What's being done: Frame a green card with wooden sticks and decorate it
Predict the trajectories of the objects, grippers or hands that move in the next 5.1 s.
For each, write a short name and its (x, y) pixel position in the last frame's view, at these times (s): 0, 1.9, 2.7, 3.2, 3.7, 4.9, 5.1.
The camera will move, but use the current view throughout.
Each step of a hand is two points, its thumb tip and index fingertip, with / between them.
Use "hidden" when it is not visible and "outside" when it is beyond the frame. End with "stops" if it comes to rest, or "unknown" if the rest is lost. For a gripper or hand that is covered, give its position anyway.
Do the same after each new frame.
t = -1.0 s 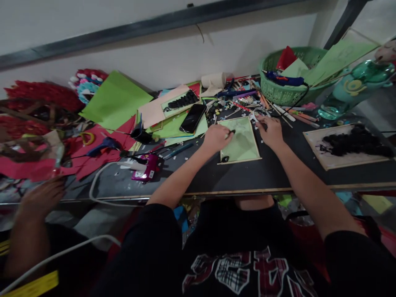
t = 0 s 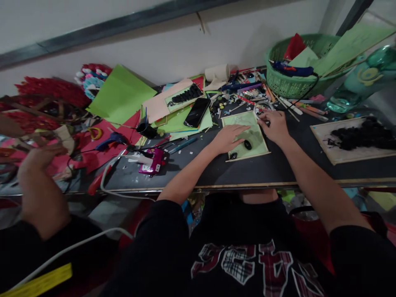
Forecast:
green card framed with wooden sticks: (244, 135) (240, 125) (237, 127) stops
thin roll of white tape: (260, 113) (292, 47) (239, 115) (243, 116) (271, 103) (244, 108) (240, 112)
left hand: (242, 139)/(248, 130) (235, 127)/(240, 119) (236, 128)/(240, 115) (236, 129)/(242, 123) (238, 130)/(241, 119) (236, 128)/(236, 112) (235, 127)/(238, 114)
right hand: (258, 122)/(257, 121) (265, 66)/(263, 67) (240, 123)/(236, 125) (241, 125)/(235, 120) (266, 105)/(260, 99) (239, 120)/(237, 115) (238, 123)/(235, 119)

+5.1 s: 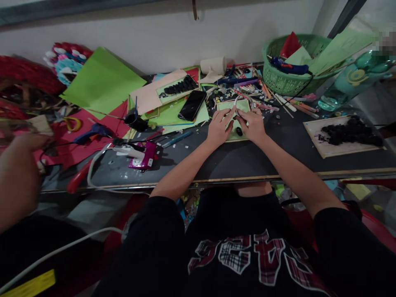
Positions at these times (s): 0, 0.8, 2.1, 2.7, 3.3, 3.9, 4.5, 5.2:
thin roll of white tape: (239, 106) (241, 107) (240, 113) (242, 112) (271, 104) stops
small black oval decoration: (239, 131) (239, 131) (239, 131) (239, 131) (239, 131) (239, 131) (239, 131) (234, 122)
left hand: (233, 121)/(235, 108) (233, 121)/(232, 117) (235, 122)/(233, 121) (235, 125)/(232, 126) (232, 121)/(233, 121) (237, 126)/(240, 120) (239, 132)/(236, 120) (235, 129)/(237, 116)
right hand: (235, 117)/(232, 113) (235, 119)/(232, 115) (237, 122)/(231, 119) (245, 110)/(242, 116) (261, 102)/(264, 102) (235, 119)/(237, 116) (258, 102)/(256, 94) (242, 120)/(239, 124)

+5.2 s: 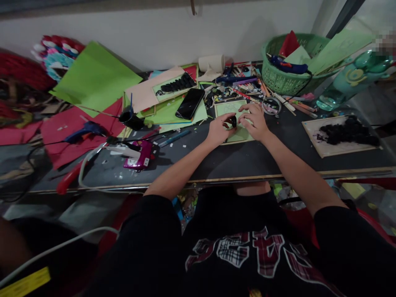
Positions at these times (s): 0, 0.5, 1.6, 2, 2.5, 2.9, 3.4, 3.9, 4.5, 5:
small black oval decoration: (233, 121) (232, 120) (237, 121) (237, 114) (234, 118) stops
left hand: (234, 128)/(236, 115) (233, 128)/(234, 115) (240, 128)/(237, 113) (238, 124)/(236, 108) (233, 118)/(231, 114) (232, 123)/(231, 121) stops
right hand: (241, 119)/(238, 123) (234, 125)/(236, 121) (234, 118)/(234, 118) (236, 117)/(234, 119) (232, 121)/(231, 117) (230, 122)/(231, 124) stops

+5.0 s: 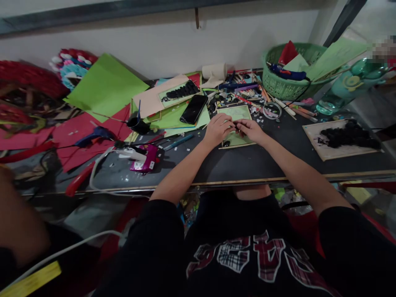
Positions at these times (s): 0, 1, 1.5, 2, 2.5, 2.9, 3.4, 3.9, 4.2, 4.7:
small black oval decoration: (236, 125) (235, 124) (234, 128) (238, 142) (237, 141) (237, 141) (237, 143) stops
left hand: (236, 128)/(233, 127) (234, 124)/(235, 122) (234, 128)/(232, 119) (231, 130)/(231, 127) (231, 130)/(231, 127) (230, 129)/(232, 127) (229, 129)/(232, 127) (228, 147)/(227, 141) stops
right hand: (233, 125)/(231, 126) (234, 129)/(236, 124) (234, 131)/(232, 129) (238, 147)/(235, 142) (232, 142)/(234, 140) (232, 146)/(242, 141) (234, 144)/(247, 144) (233, 146)/(244, 144) (230, 148)/(244, 143) (228, 147)/(242, 144)

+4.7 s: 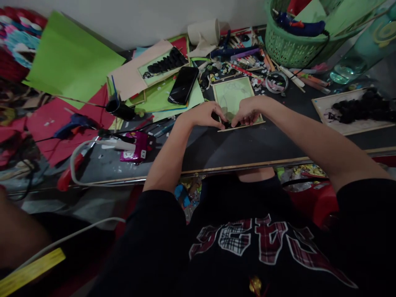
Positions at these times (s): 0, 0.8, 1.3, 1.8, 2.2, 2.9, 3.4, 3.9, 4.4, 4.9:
thin roll of white tape: (277, 82) (277, 82) (277, 82) (277, 82) (277, 82) (274, 82) (273, 83) (267, 65) (239, 89) (240, 86)
right hand: (226, 129)/(242, 125) (228, 118)/(239, 116) (207, 117)/(202, 94) (201, 123)/(197, 98) (200, 129)/(194, 107) unknown

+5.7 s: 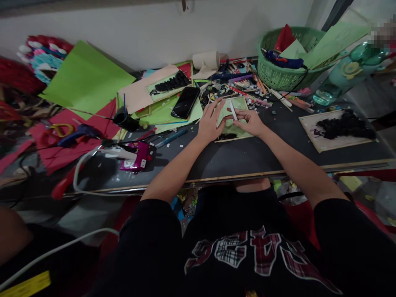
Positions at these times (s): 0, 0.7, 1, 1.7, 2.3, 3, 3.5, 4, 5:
thin roll of white tape: (233, 111) (231, 114) (225, 113) (232, 111) (231, 117) (232, 112) (235, 115) (229, 116) (240, 110)
left hand: (228, 120)/(228, 100) (231, 132)/(227, 103) (224, 123)/(220, 100) (225, 120)/(225, 100) (226, 118)/(229, 107) (223, 115)/(224, 110) (225, 118)/(227, 112) (223, 113)/(221, 112) (232, 123)/(234, 116)
right hand: (231, 124)/(225, 116) (230, 128)/(228, 131) (228, 127)/(223, 113) (229, 126)/(228, 124) (229, 128)/(223, 118) (235, 115)/(235, 103) (238, 112)/(236, 113) (236, 122)/(234, 128) (232, 122)/(237, 128)

